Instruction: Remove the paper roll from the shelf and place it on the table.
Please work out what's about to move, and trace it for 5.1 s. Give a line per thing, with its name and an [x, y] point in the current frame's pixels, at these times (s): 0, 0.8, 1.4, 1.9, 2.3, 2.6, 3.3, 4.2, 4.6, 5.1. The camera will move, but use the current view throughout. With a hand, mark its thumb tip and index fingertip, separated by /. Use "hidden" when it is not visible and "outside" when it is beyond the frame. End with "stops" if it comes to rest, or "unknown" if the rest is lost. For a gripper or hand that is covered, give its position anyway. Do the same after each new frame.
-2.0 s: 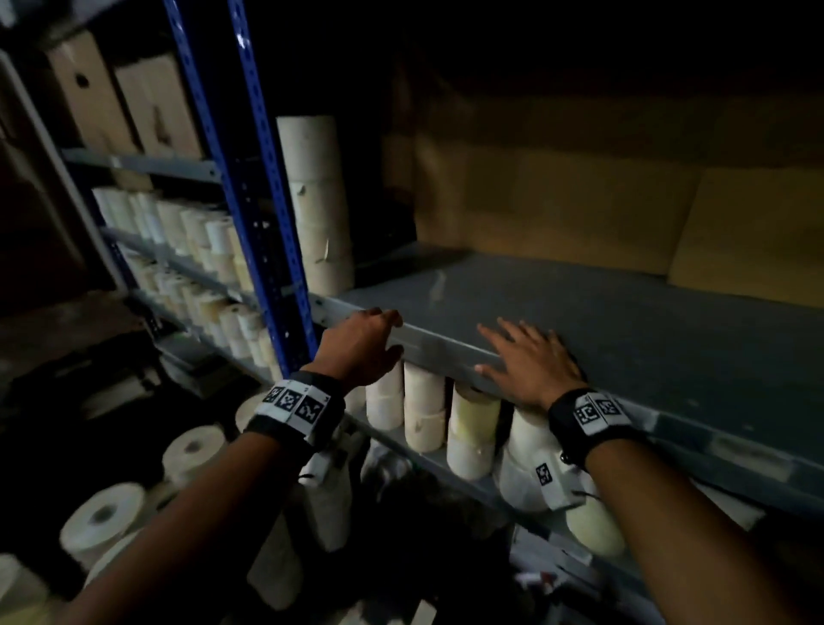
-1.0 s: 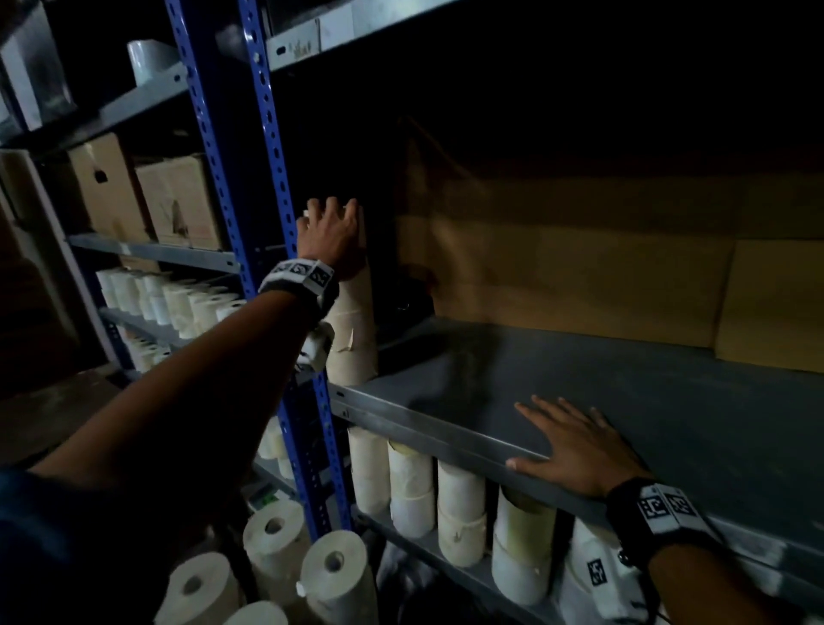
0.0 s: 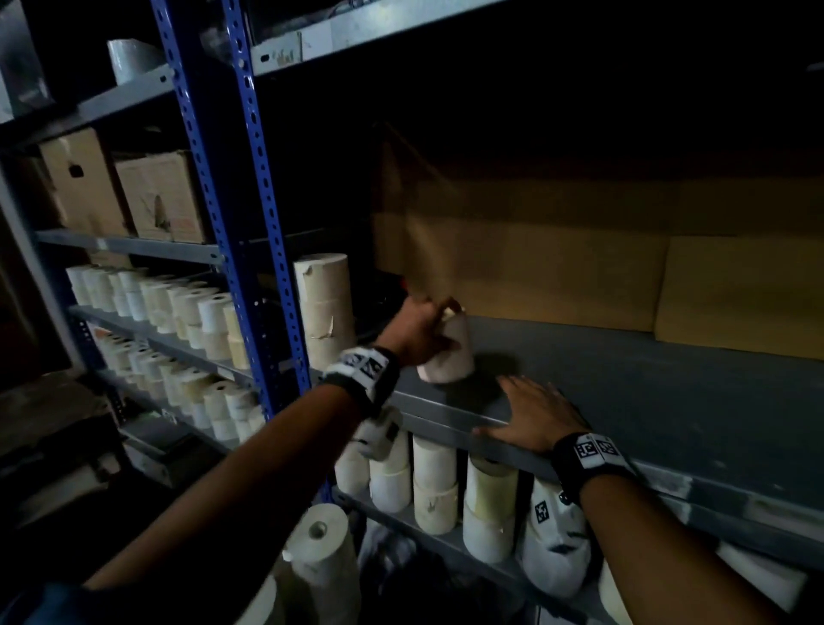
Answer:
paper roll with orange end: [447, 349] [484, 375] [481, 369] [482, 369] [481, 369] [503, 423] outside outside outside outside
white paper roll: [322, 278] [313, 278] [355, 269] [427, 362] [426, 366] [428, 438] outside outside outside outside
left hand: [453, 348]/[450, 312] [374, 290]/[361, 267] [360, 286]/[354, 258] [438, 369]/[433, 337] [450, 380]/[444, 342] [449, 479]/[437, 406] outside outside outside outside
right hand: [473, 430]/[498, 372] [444, 368]/[482, 324] [455, 350]/[479, 323] [453, 359]/[477, 324] [456, 366]/[475, 324] [473, 431]/[482, 373] outside outside outside outside

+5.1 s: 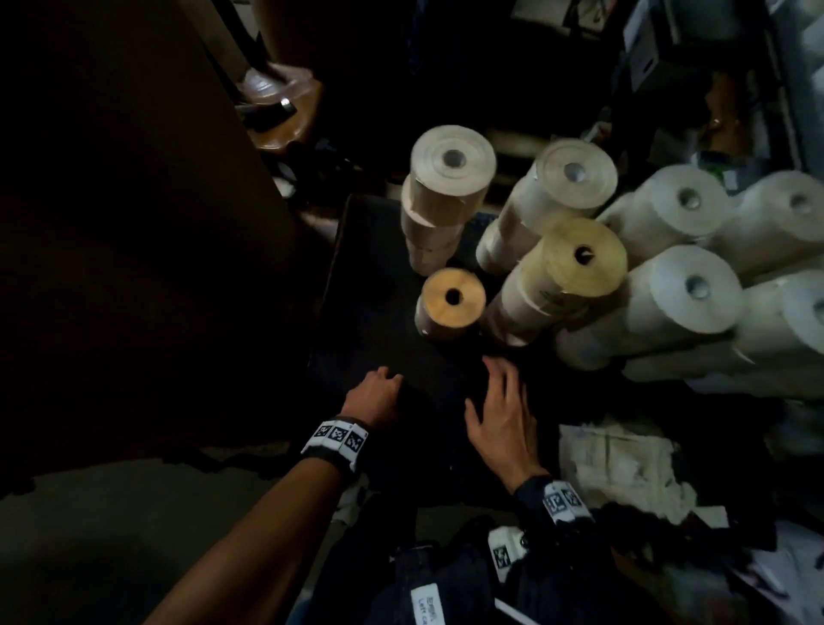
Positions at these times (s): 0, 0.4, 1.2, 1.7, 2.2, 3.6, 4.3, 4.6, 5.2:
left hand: [397, 405]/[397, 386] [483, 490]/[477, 464] outside outside unknown
right hand: [467, 403]/[486, 361] [552, 518]/[562, 487] outside outside outside outside unknown

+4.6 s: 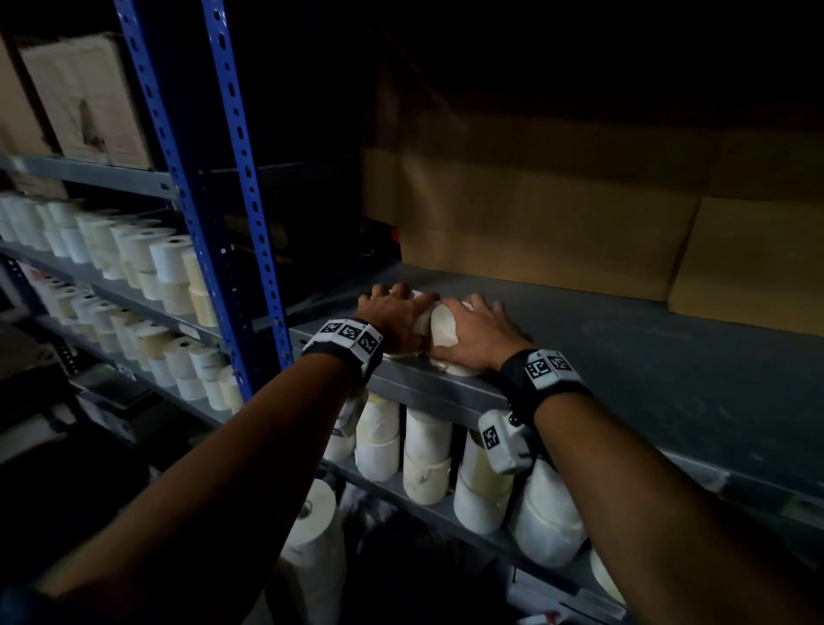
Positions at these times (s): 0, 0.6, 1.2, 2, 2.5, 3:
cream paper roll with torn flap: [451, 336] [484, 473] outside outside outside outside
short cream paper roll: [411, 325] [426, 459] outside outside outside outside
left hand: [427, 347]/[434, 292] [444, 506]/[443, 420] outside outside outside outside
right hand: [427, 353]/[443, 302] [470, 531]/[483, 428] outside outside unknown

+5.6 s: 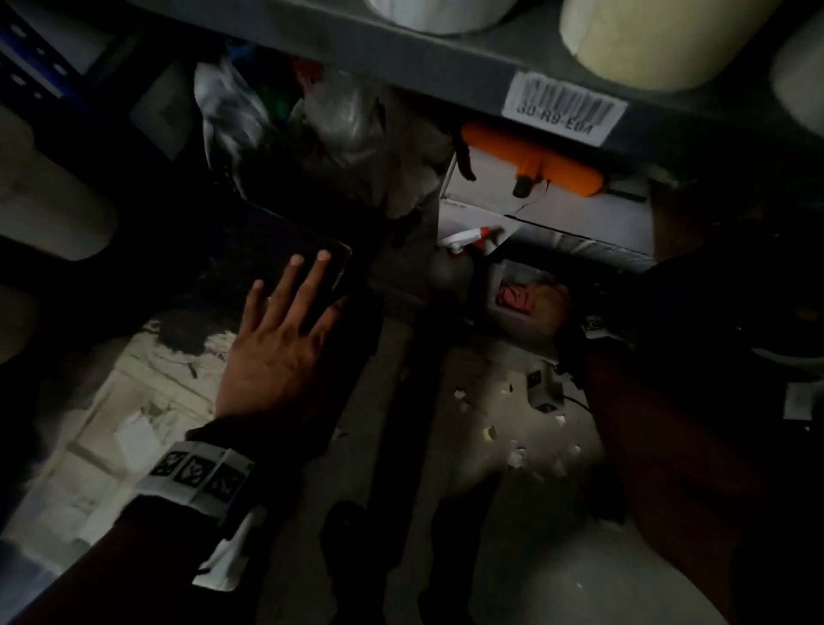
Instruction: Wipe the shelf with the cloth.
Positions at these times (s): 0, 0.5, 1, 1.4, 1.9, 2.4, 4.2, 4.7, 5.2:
red cloth: [516, 298] [517, 295] [529, 298] [521, 488] outside hidden [747, 527] [606, 351] [604, 353]
spray bottle with red nozzle: [453, 263] [453, 263] [453, 263] [453, 263] [453, 263] [453, 263] [453, 263] [461, 268] [468, 272]
left hand: [335, 362]/[336, 297] [340, 361]/[340, 300] [342, 370]/[347, 311] [498, 517]/[483, 419] outside unknown
right hand: [504, 295]/[515, 289] [539, 291]/[540, 294] [558, 300]/[548, 287] [566, 471]/[522, 437] unknown

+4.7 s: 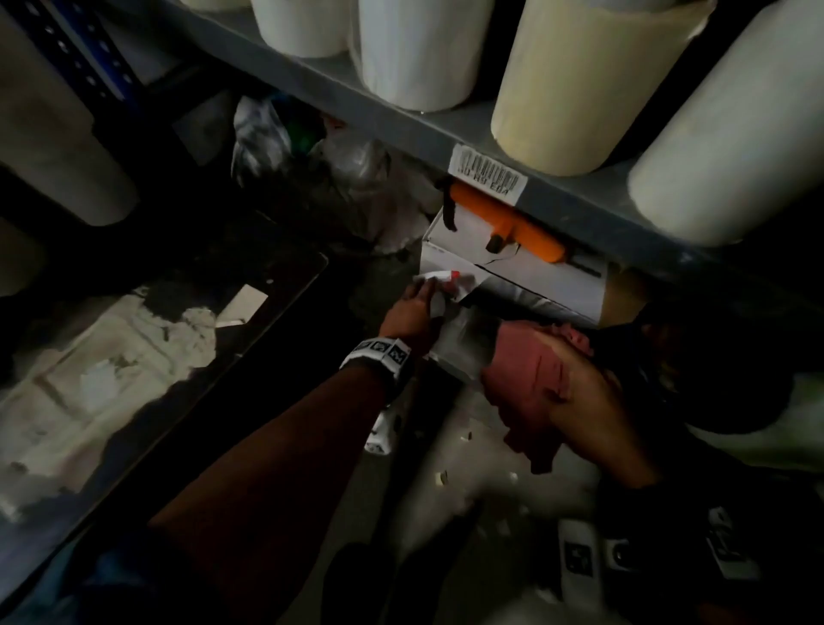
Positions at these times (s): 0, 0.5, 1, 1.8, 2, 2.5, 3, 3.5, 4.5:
red cloth: [528, 384] [526, 386] [580, 458] hidden hidden hidden hidden hidden hidden
spray bottle with red nozzle: [429, 312] [440, 317] [476, 520] hidden hidden hidden hidden hidden hidden
right hand: [535, 395]/[532, 337] [528, 410]/[519, 347] [584, 453]/[520, 351] unknown

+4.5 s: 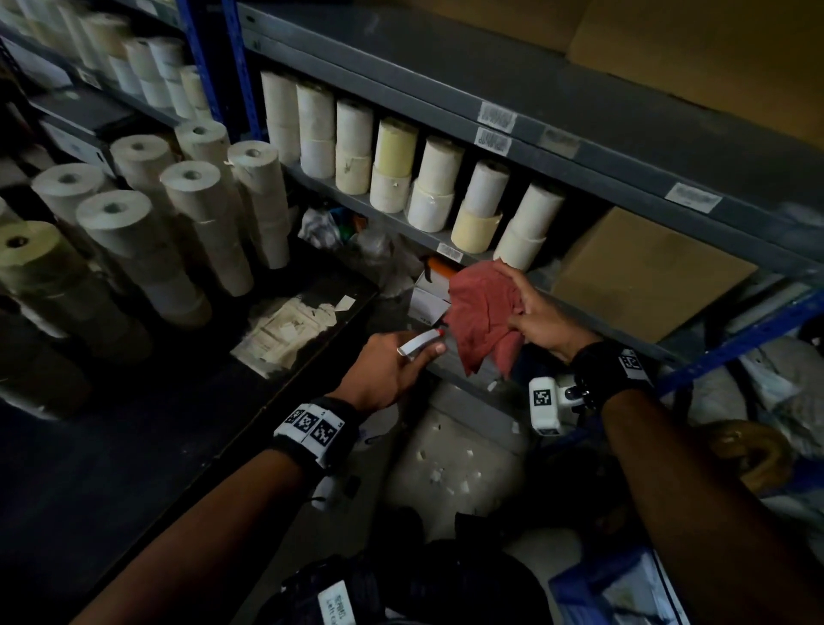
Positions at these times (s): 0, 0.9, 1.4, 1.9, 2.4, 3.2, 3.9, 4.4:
red cloth: [483, 314] [502, 361] [495, 352] [479, 331] [472, 299] [411, 154] outside [404, 25]
spray bottle with red nozzle: [390, 397] [432, 348] [430, 318] [428, 319] [428, 319] [428, 319] hidden hidden
left hand: [440, 344]/[434, 349] [446, 327]/[432, 335] [431, 313]/[426, 312] [423, 323]/[423, 320] [459, 284]/[444, 272] [412, 134]/[416, 120] outside [447, 47]/[453, 40]
right hand: [498, 320]/[490, 263] [501, 363]/[505, 336] [490, 345]/[493, 339] [480, 336]/[484, 310] [480, 292]/[473, 264] [441, 130]/[440, 99] outside [461, 69]/[466, 56]

